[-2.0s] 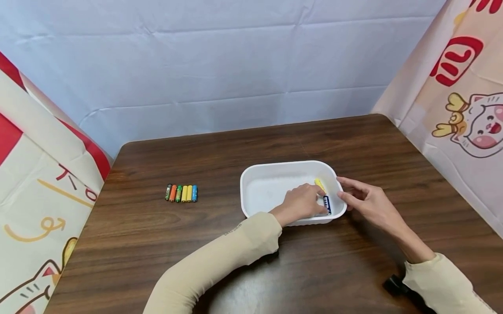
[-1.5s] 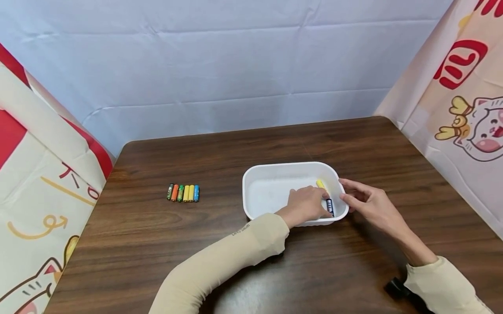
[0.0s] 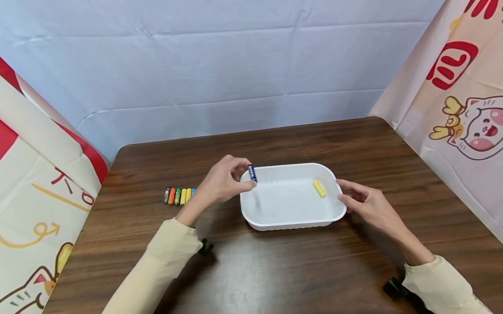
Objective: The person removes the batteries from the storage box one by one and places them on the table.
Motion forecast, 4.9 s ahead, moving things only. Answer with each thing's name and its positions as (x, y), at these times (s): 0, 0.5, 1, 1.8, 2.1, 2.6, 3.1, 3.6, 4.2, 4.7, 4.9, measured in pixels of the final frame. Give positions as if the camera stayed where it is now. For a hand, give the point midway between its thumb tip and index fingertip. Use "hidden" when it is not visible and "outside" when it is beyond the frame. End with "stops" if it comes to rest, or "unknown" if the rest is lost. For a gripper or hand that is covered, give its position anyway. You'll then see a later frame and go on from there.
dark blue battery: (252, 174) (199, 174) (166, 181) (156, 191) (159, 195) stops
left hand: (259, 178) (206, 176) (173, 183) (163, 193) (164, 196) (167, 196) (166, 196) (163, 192) (193, 183) (227, 179) (242, 178)

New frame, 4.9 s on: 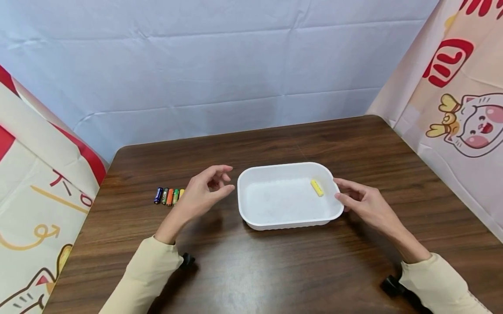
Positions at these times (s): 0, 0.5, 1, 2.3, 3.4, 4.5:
yellow battery: (317, 188) (317, 188) (317, 188) (317, 186) (305, 182) (228, 178)
left hand: (239, 179) (280, 176) (309, 176) (323, 194) (309, 185) (234, 182)

